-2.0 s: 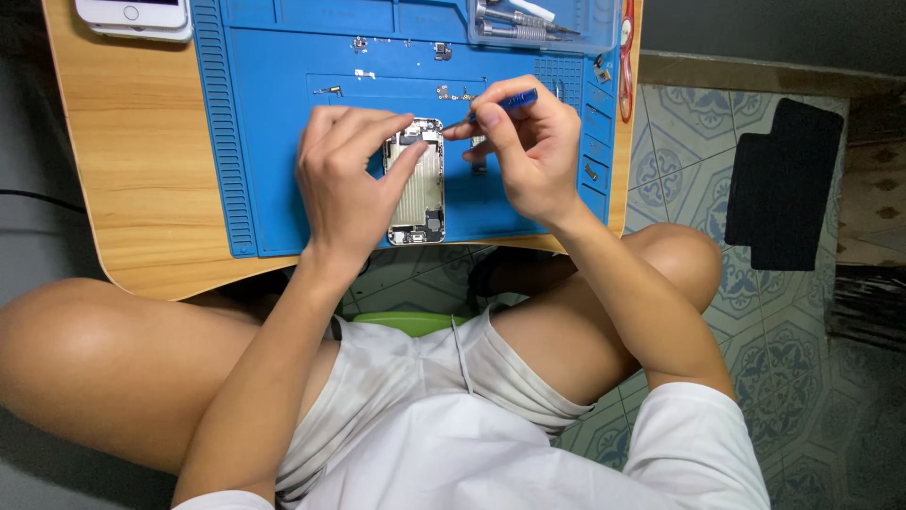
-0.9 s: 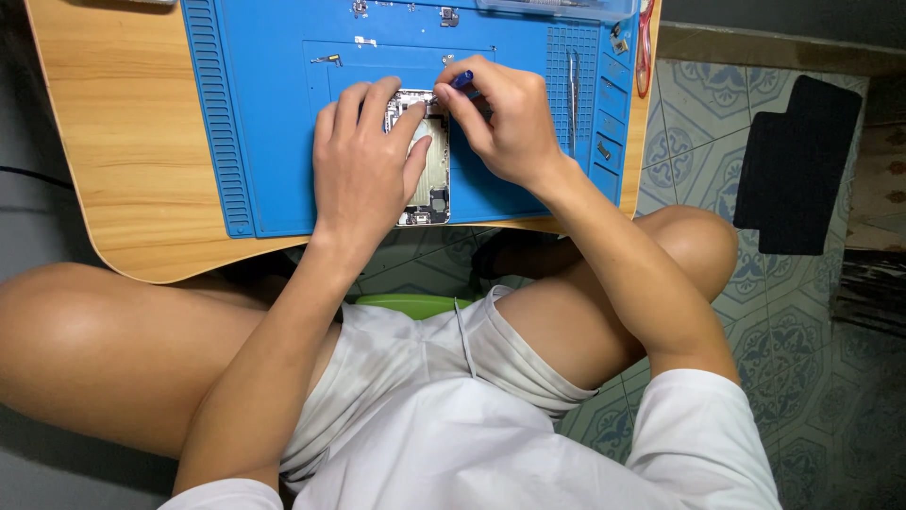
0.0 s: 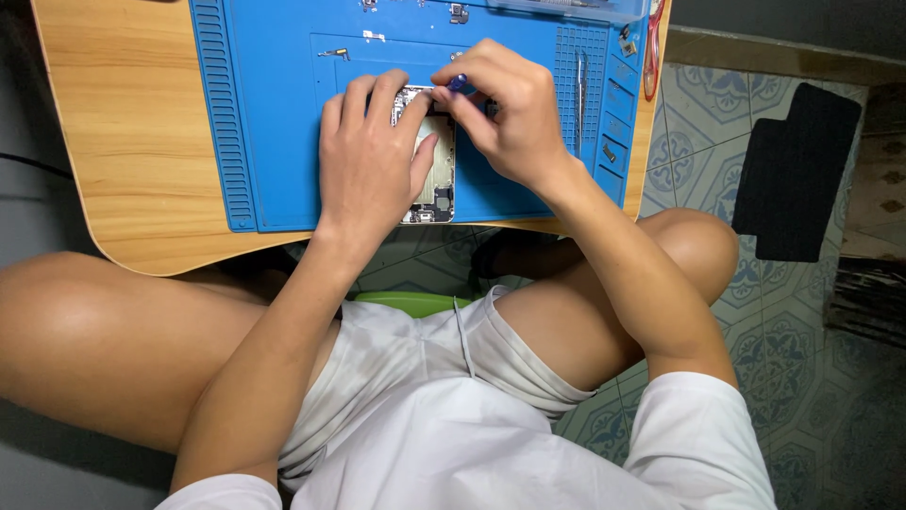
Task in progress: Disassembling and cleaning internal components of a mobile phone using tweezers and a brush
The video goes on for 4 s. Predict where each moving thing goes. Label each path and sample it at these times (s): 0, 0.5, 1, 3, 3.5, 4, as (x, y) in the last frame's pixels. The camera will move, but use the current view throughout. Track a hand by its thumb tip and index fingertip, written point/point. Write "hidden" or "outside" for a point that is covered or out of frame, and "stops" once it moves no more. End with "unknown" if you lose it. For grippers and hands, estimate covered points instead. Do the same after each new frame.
right hand: (439, 84)/(437, 81) (460, 67)/(435, 37) (440, 71)/(433, 49) unknown

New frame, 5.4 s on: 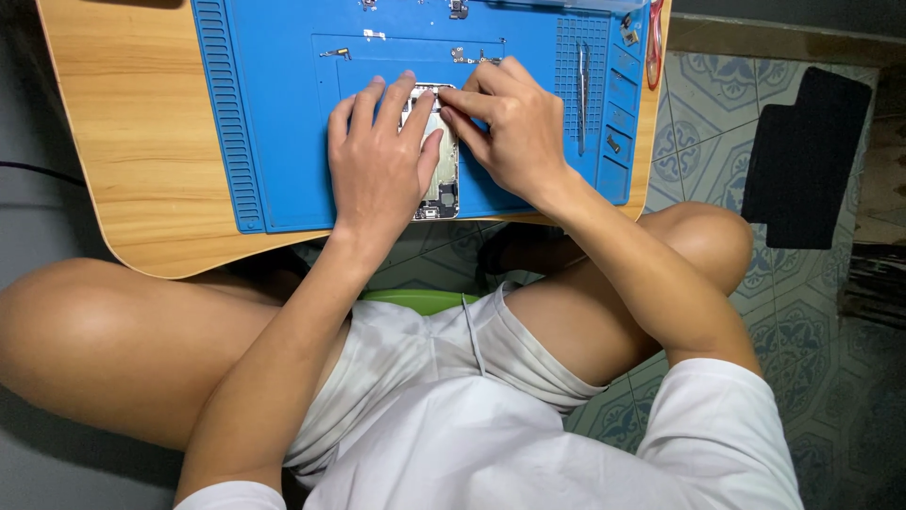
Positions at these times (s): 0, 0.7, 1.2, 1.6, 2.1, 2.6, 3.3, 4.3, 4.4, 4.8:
red and white toothbrush: (655, 37) (655, 37) (655, 37) (577, 49) (483, 64) (485, 51) (503, 18) (502, 49) (530, 42) (486, 91)
phone logic board: (497, 101) (497, 101) (497, 101) (497, 101) (497, 101) (497, 101) (501, 100) (460, 136) (444, 135) (430, 124)
left hand: (437, 125)/(428, 94) (438, 132)/(429, 89) (421, 122)/(416, 92) (425, 123)/(428, 107) (399, 100)/(397, 74) (369, 106)/(367, 83) (411, 140)/(410, 128) (489, 223)/(463, 45) (476, 213)/(432, 30) (460, 213)/(411, 31)

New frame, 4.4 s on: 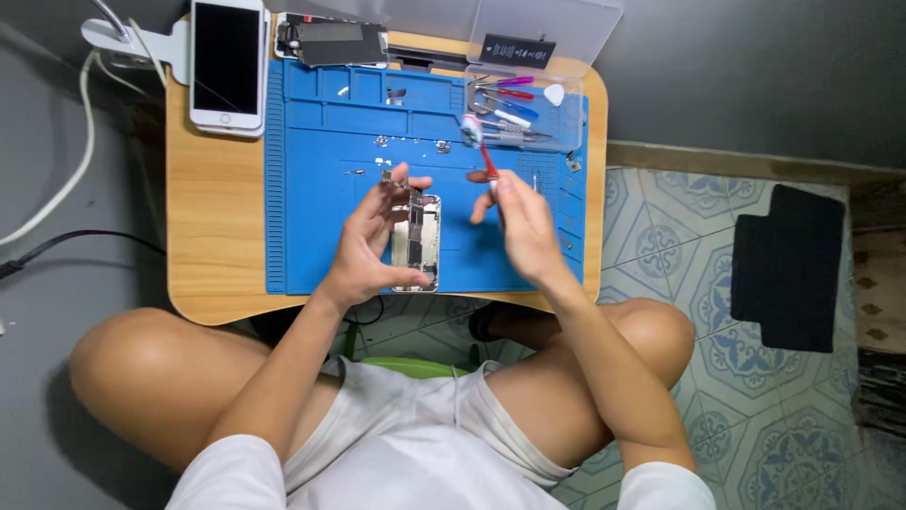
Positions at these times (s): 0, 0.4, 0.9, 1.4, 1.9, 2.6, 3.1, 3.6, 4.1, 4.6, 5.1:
red and white toothbrush: (490, 166) (448, 191) (449, 224) (431, 226) (449, 215) (498, 285) (470, 332) (448, 252) (456, 244) (456, 214) (447, 234)
phone logic board: (415, 231) (403, 223) (397, 242) (379, 217) (384, 224) (427, 210) (383, 238) (412, 229) stops
left hand: (433, 286)/(406, 166) (419, 285)/(393, 166) (399, 293)/(345, 152) (391, 276)/(339, 149) (401, 284)/(338, 152) (436, 302)/(416, 138) (393, 320)/(360, 164) (412, 298)/(399, 157) (420, 299)/(403, 155) (408, 295)/(390, 151) (409, 290)/(394, 154)
right hand: (494, 179)/(466, 175) (459, 211)/(445, 192) (459, 220)/(441, 201) (444, 220)/(424, 201) (454, 211)/(432, 189) (499, 245)/(493, 227) (473, 271)/(466, 256) (463, 239)/(457, 224) (474, 223)/(470, 208) (474, 217)/(473, 197) (466, 233)/(463, 214)

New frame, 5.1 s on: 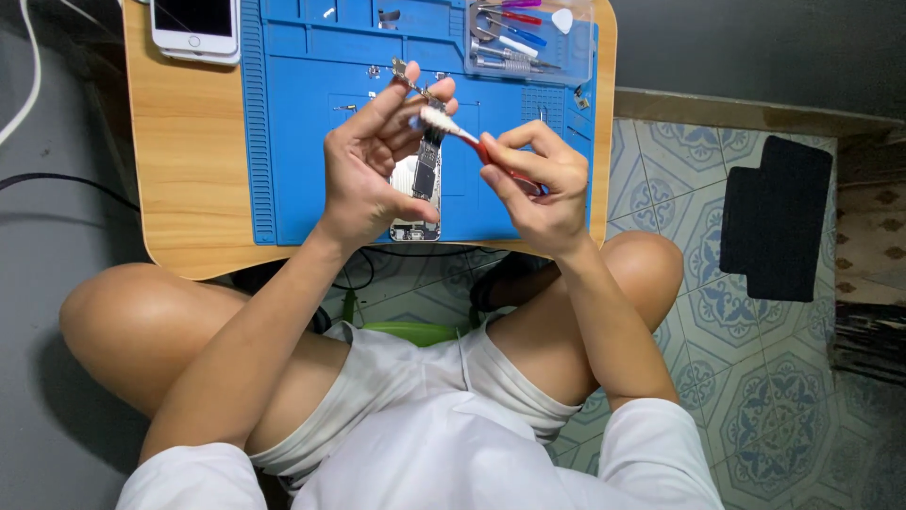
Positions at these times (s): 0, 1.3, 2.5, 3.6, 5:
red and white toothbrush: (481, 147) (487, 141) (482, 139) (496, 131) (510, 130)
phone logic board: (428, 153) (425, 157) (420, 125) (423, 144) (432, 154)
left hand: (428, 225)/(408, 71) (447, 210)/(433, 89) (406, 155)/(428, 71) (409, 200)/(416, 70) (466, 199)/(439, 77)
right hand: (485, 168)/(484, 144) (494, 148)/(492, 134) (491, 154)/(488, 138) (496, 146)/(499, 137) (490, 158)/(490, 131)

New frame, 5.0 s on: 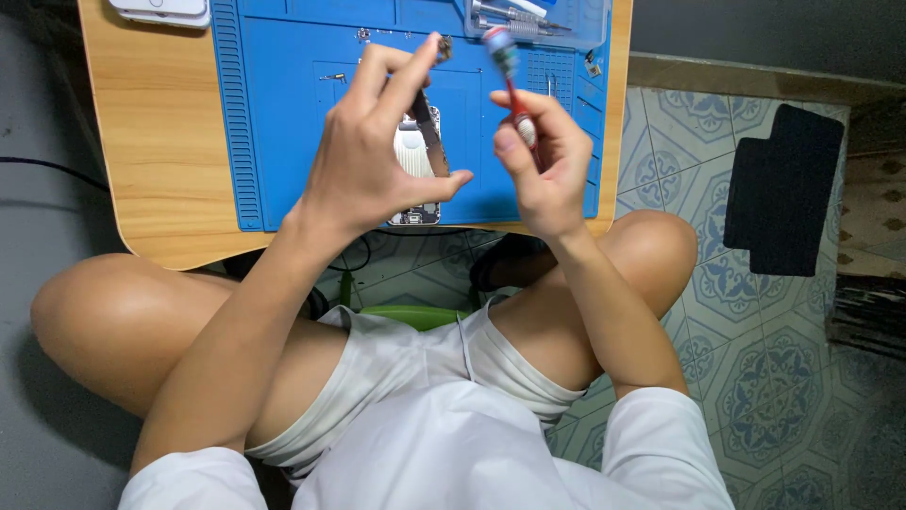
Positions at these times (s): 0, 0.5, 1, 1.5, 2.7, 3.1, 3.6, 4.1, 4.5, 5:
red and white toothbrush: (517, 102) (525, 90) (514, 95) (502, 127) (525, 71) (564, 55) (590, 58) (608, 60) (619, 61) (616, 62)
phone logic board: (429, 130) (471, 143) (457, 137) (426, 121) (415, 99) (418, 99) (422, 101) (410, 119) (366, 122) (396, 141)
left hand: (467, 180)/(436, 41) (496, 214)/(458, 59) (493, 202)/(456, 57) (450, 205)/(437, 29) (455, 173)/(414, 23) (456, 168)/(412, 25) (460, 155)/(416, 25) (415, 161)/(403, 50) (371, 165)/(353, 78) (394, 182)/(389, 95)
right hand: (495, 135)/(494, 103) (477, 145)/(478, 134) (517, 128)/(473, 130) (499, 151)/(490, 109) (523, 89)/(520, 60) (572, 64)/(567, 34) (650, 19)/(659, 45) (633, 16)/(638, 30) (639, 14)/(649, 39) (456, 102)/(447, 86)

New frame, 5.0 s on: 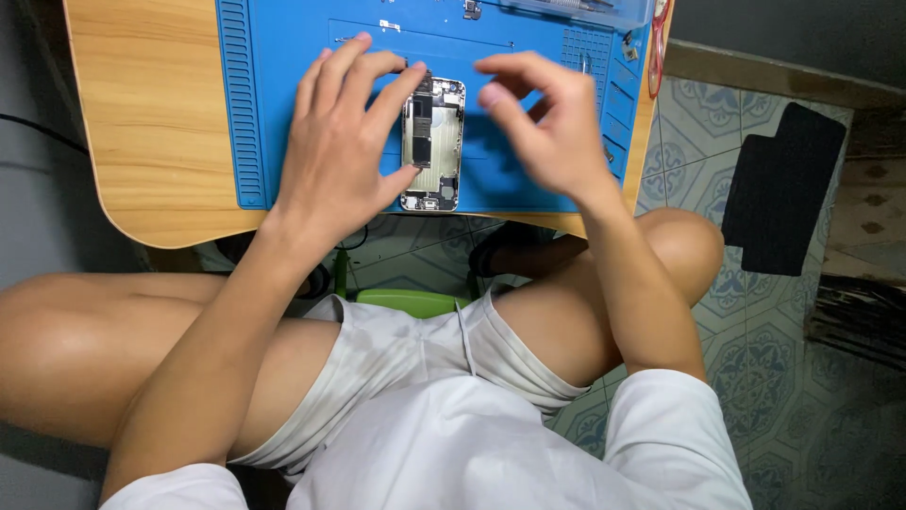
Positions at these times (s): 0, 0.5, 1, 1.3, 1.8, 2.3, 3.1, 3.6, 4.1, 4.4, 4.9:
phone logic board: (422, 122) (487, 100) (458, 120) (469, 110) (423, 99) hidden hidden hidden (306, 3) (273, 9) (325, 6)
green plastic stool: (411, 302) (411, 302) (411, 302) (411, 302) (411, 302) (445, 305) (409, 300) (424, 304) (407, 321) stops
left hand: (414, 166)/(419, 69) (420, 111)/(415, 82) (425, 89)/(419, 88) (422, 94)/(416, 86) (412, 81)/(447, 91) (364, 56)/(372, 96) (296, 87)/(311, 125) outside/(392, 32) outside outside outside
right hand: (492, 83)/(482, 64) (481, 84)/(487, 48) (457, 103)/(457, 72) (468, 89)/(476, 60) (467, 98)/(469, 71) (375, 322)/(374, 325) (367, 339)/(374, 332) (373, 333)/(378, 331) (386, 300)/(383, 306) (358, 60)/(364, 68) (356, 26)/(357, 23)

